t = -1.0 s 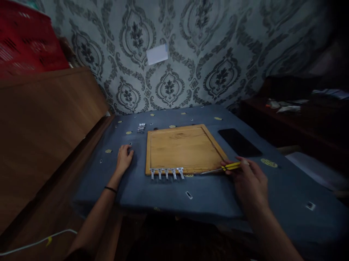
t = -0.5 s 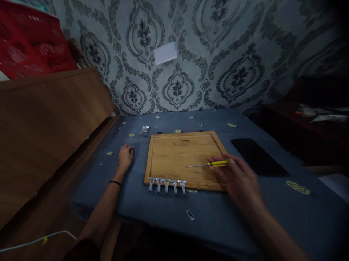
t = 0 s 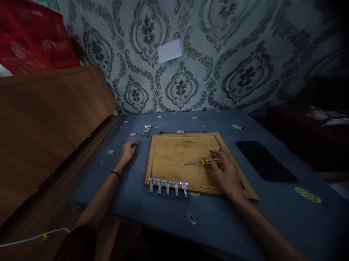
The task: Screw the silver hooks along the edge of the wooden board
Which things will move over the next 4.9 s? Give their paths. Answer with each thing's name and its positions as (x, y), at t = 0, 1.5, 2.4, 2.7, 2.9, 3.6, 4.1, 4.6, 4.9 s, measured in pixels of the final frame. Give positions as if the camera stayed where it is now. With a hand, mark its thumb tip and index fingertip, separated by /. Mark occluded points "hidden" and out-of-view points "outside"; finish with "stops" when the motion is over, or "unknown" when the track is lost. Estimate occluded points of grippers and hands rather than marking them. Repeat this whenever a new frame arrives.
yellow-handled screwdriver: (204, 162) (203, 164) (204, 164) (204, 164) (205, 164) (202, 163) (183, 143) stops
silver metal hook: hidden (145, 137) (144, 137) (143, 138) (142, 137) (156, 141) (174, 151) (183, 160) (197, 177)
right hand: (209, 158)/(208, 153) (209, 160)/(210, 161) (209, 160)/(209, 162) (209, 160)/(209, 161) (209, 160)/(209, 161) (203, 162)/(205, 155) (183, 147)/(185, 141) (187, 162)/(185, 160) (197, 187)/(200, 191)

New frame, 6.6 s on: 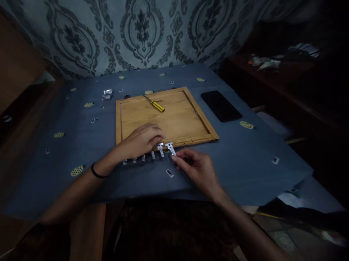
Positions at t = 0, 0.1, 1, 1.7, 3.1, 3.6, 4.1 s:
left hand: (159, 137)/(164, 142) (159, 137)/(163, 142) (159, 141)/(163, 147) (173, 157)/(165, 149) (171, 156)/(168, 147) stops
right hand: (170, 155)/(173, 159) (170, 155)/(172, 159) (169, 154)/(170, 158) (171, 156)/(169, 159) (178, 156)/(171, 153) (183, 155)/(171, 147) (184, 155)/(172, 148)

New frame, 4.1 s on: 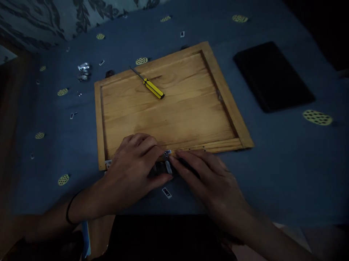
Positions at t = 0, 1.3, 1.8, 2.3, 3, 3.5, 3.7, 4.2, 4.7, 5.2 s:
left hand: (169, 170)/(164, 158) (169, 171)/(164, 156) (152, 152)/(159, 159) (150, 152)/(158, 160) (167, 177)/(159, 156) (164, 172)/(158, 158) (164, 173)/(159, 159) (167, 178)/(160, 155) (169, 170)/(161, 154) (168, 169)/(163, 154)

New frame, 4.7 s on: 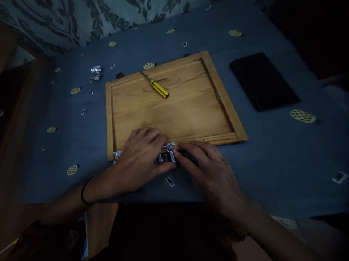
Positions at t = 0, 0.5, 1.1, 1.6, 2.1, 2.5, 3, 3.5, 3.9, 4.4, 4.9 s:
left hand: (172, 162)/(166, 147) (172, 161)/(167, 146) (172, 161)/(168, 147) (173, 160)/(169, 148) (174, 161)/(168, 148) (172, 157)/(168, 148) (167, 154)/(162, 147) (166, 165)/(161, 148) (165, 165)/(161, 149) (137, 138)/(137, 132) (89, 107)/(85, 103)
right hand: (185, 161)/(173, 152) (187, 160)/(173, 152) (189, 160)/(173, 153) (188, 161)/(173, 153) (188, 161)/(171, 153) (190, 160)/(170, 153) (191, 160)/(171, 153) (190, 159)/(171, 153) (190, 160)/(171, 153) (195, 158)/(173, 152) (196, 157)/(174, 152)

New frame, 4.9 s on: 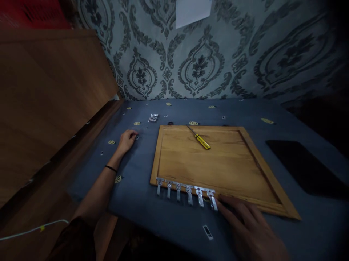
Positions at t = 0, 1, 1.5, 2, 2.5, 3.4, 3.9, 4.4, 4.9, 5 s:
small screw: hidden (160, 142) (166, 145) (207, 181) (212, 189) stops
left hand: (141, 135)/(139, 131) (159, 141)/(156, 142) (165, 144)/(162, 145) (209, 182)/(201, 180) (215, 192)/(206, 188) (212, 190)/(205, 187) (212, 189)/(205, 187) (212, 191)/(206, 188) (211, 188)/(208, 189) (211, 188)/(208, 189)
right hand: (236, 220)/(210, 202) (231, 215)/(210, 199) (231, 216)/(209, 198) (230, 214)/(211, 198) (226, 214)/(211, 198) (223, 212)/(211, 199) (224, 213)/(211, 199) stops

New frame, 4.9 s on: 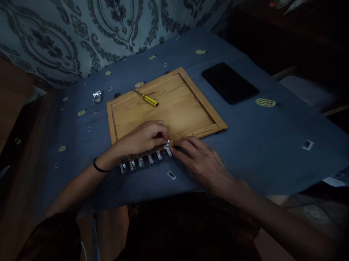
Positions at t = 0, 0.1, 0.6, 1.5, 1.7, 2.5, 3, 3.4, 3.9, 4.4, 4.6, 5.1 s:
yellow-handled screwdriver: (146, 98) (146, 98) (146, 98) (146, 98) (146, 98) (146, 98) (146, 98) (146, 98) (145, 97) (203, 99) (203, 117) (186, 130)
left hand: (166, 140)/(164, 142) (166, 140)/(164, 143) (166, 141)/(164, 144) (163, 139)/(163, 141) (168, 147)/(163, 141) (171, 157)/(163, 148) (171, 157)/(163, 149) (173, 159)/(165, 148) stops
right hand: (182, 153)/(167, 149) (182, 153)/(168, 149) (180, 154)/(168, 149) (179, 153)/(168, 149) (179, 153)/(168, 149) (176, 154)/(168, 149) (179, 154)/(168, 149) (184, 138)/(166, 136) (149, 104)/(149, 96) (242, 53)/(224, 75) (237, 86)/(219, 102) (208, 109)/(200, 112)

